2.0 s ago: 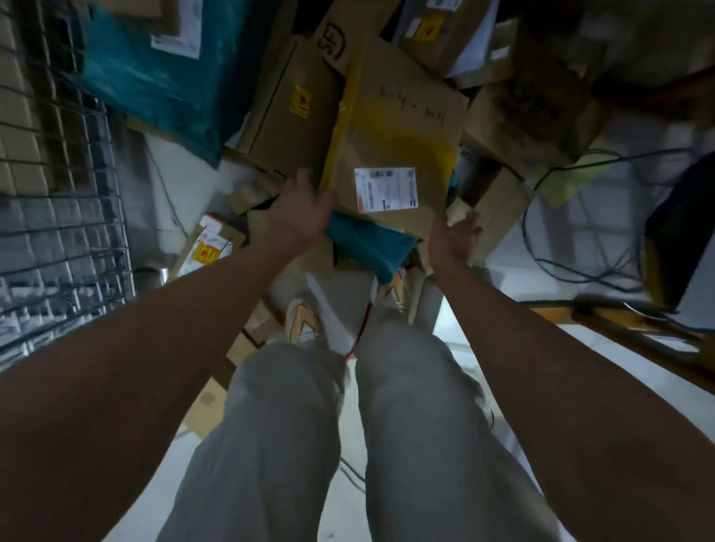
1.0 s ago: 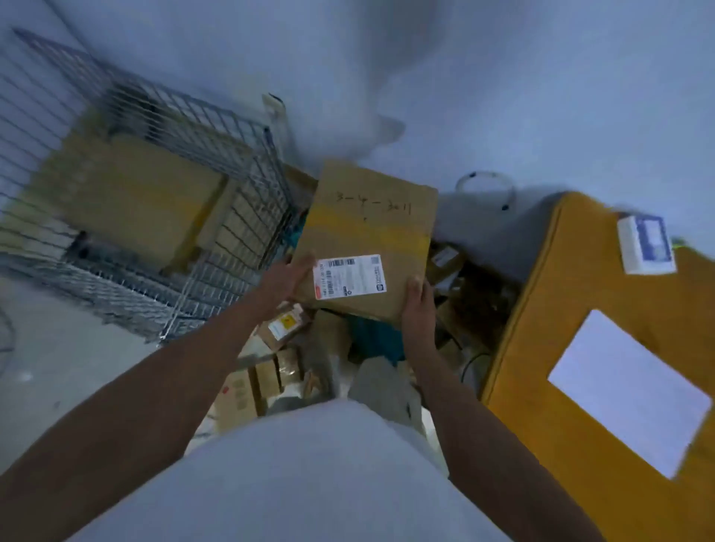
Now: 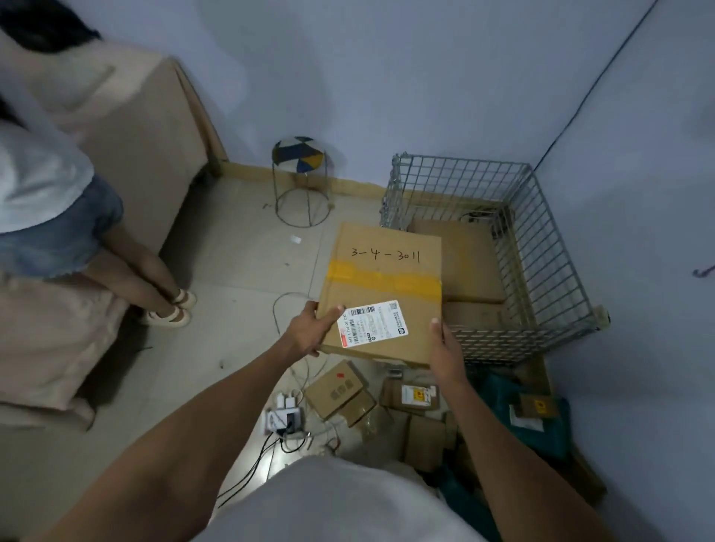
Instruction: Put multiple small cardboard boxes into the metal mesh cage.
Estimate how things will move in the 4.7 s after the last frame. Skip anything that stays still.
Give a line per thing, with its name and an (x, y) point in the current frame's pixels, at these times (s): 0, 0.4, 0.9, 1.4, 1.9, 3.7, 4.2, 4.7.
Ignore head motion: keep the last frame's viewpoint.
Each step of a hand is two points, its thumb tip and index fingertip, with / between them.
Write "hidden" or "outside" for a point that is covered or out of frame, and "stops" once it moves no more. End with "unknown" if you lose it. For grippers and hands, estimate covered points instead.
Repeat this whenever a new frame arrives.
cardboard box with yellow tape marked 3-4-3011: (382, 291) (335, 249) (296, 215) (321, 163) (385, 153) (433, 252) (431, 299) (421, 315)
left hand: (342, 304)/(325, 309) (296, 272)/(285, 281) (265, 230)/(255, 246) (292, 166)/(279, 183) (360, 142)/(351, 151) (444, 231)/(419, 234) (423, 275)/(417, 275) (395, 287)/(406, 293)
right hand: (434, 315)/(426, 320) (392, 264)/(385, 272) (339, 222)/(335, 231) (353, 173)/(349, 185) (393, 173)/(380, 181) (441, 277)/(418, 278) (433, 321)/(414, 324) (413, 336)/(405, 341)

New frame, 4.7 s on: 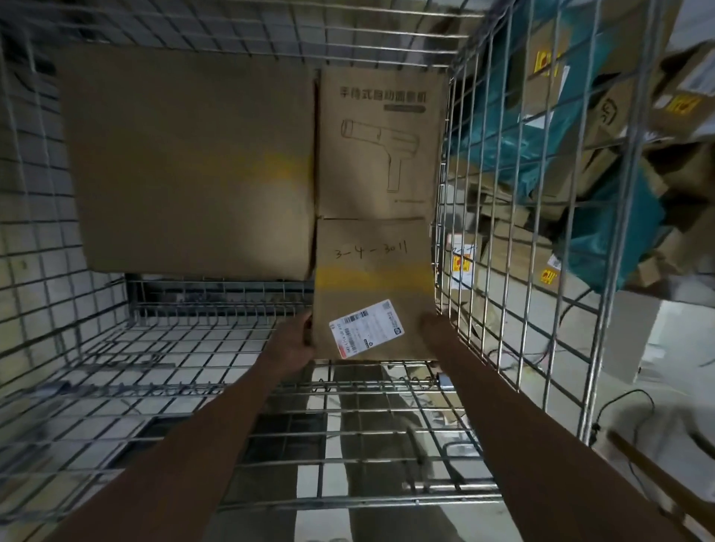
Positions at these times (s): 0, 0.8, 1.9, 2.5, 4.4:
cardboard box with yellow tape marked 3-4-3011: (374, 287) (371, 281) (366, 311) (341, 315) (22, 77)
left hand: (323, 355)/(325, 317) (318, 341)/(319, 302) (322, 288)/(296, 284) (279, 283)/(281, 285) (114, 188)/(138, 167)
right hand: (429, 320)/(429, 324) (427, 301)/(430, 314) (410, 336)/(395, 347) (394, 321)/(387, 340) (246, 165)/(264, 159)

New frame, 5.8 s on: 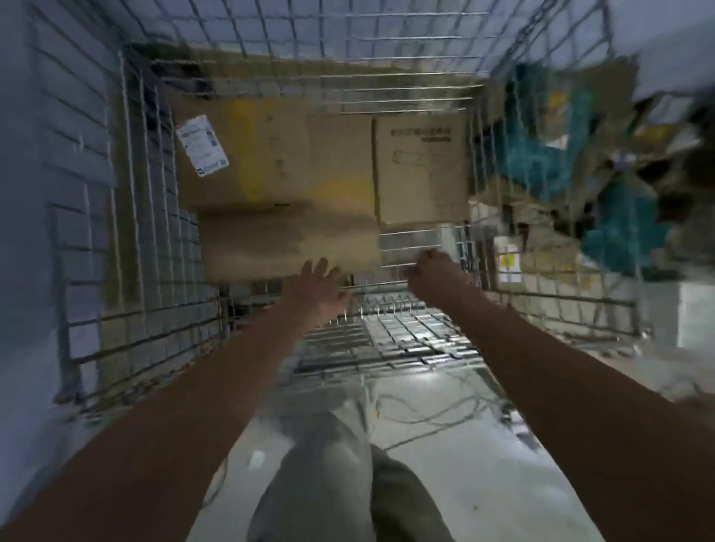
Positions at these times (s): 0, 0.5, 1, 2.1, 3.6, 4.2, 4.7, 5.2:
plain brown carton with Chinese characters and a red mark: hidden (548, 408) (548, 408) (511, 371) (677, 371) (448, 261) (434, 256) (425, 245)
left hand: (349, 293)/(336, 268) (620, 507)/(581, 412) outside/(703, 530) (518, 351)/(504, 344) outside/(714, 303) (423, 265)/(398, 200) (418, 254)/(398, 220) (403, 237)/(391, 209)
right hand: (413, 272)/(424, 265) outside outside (531, 393)/(526, 399) outside (484, 253)/(519, 224) (459, 239)/(472, 233) (453, 232)/(462, 221)

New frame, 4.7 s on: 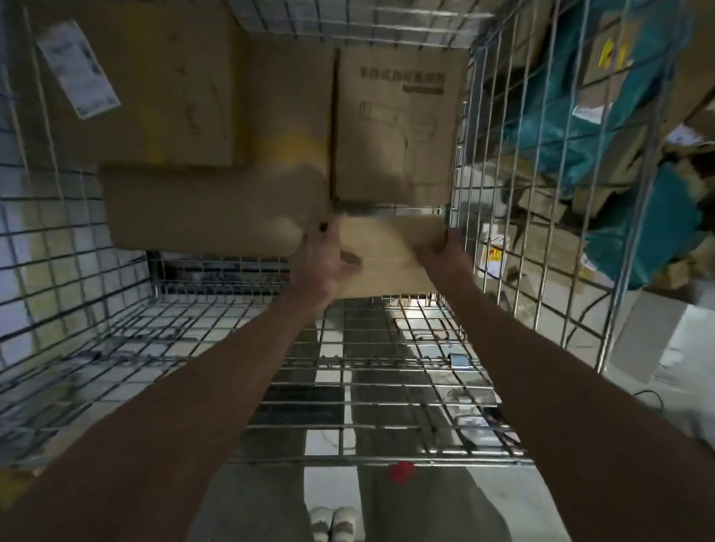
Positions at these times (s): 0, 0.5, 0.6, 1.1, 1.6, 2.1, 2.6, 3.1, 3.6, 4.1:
plain brown carton with Chinese characters and a red mark: (389, 255) (388, 233) (386, 232) (378, 236) (374, 240) (389, 252) stops
left hand: (358, 261)/(340, 215) (351, 230)/(341, 190) (351, 229)/(342, 190) (341, 238)/(338, 198) (341, 268)/(334, 228) (351, 392)/(333, 335) outside outside outside/(648, 509) (672, 517)/(644, 454)
right hand: (416, 247)/(438, 237) (416, 230)/(433, 215) (417, 230)/(434, 215) (408, 240)/(428, 225) (391, 254)/(415, 245) (388, 370)/(405, 351) outside outside outside outside/(674, 535)

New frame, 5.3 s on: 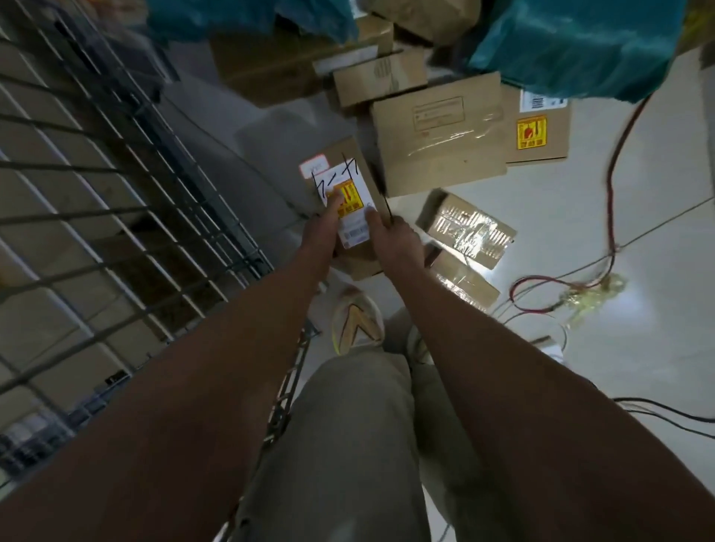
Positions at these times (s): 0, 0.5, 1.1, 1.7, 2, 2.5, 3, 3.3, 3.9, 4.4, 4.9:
narrow box with white label and yellow sticker: (347, 207) (433, 274) hidden hidden hidden hidden outside outside outside outside (38, 453)
left hand: (344, 196)/(355, 216) (407, 231)/(400, 303) unknown
right hand: (368, 202)/(377, 230) (483, 318)/(471, 339) unknown

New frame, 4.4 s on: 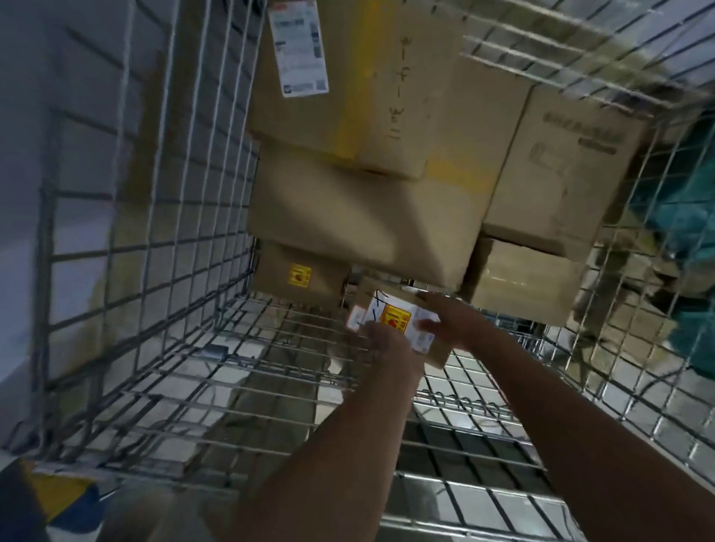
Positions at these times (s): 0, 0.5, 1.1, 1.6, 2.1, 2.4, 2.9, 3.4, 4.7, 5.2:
narrow box with white label and yellow sticker: (399, 321) (381, 299) (393, 282) stops
SF cardboard box marked 2-2: (635, 330) (635, 330) (635, 330) (635, 330) (635, 330) (635, 330) (635, 330) (635, 330) outside outside
left hand: (371, 307)/(396, 313) (363, 293)/(370, 295) (425, 420)/(398, 381) outside outside outside outside outside outside outside
right hand: (418, 322)/(420, 293) (402, 316)/(417, 290) (494, 454)/(498, 436) outside outside outside outside outside outside outside

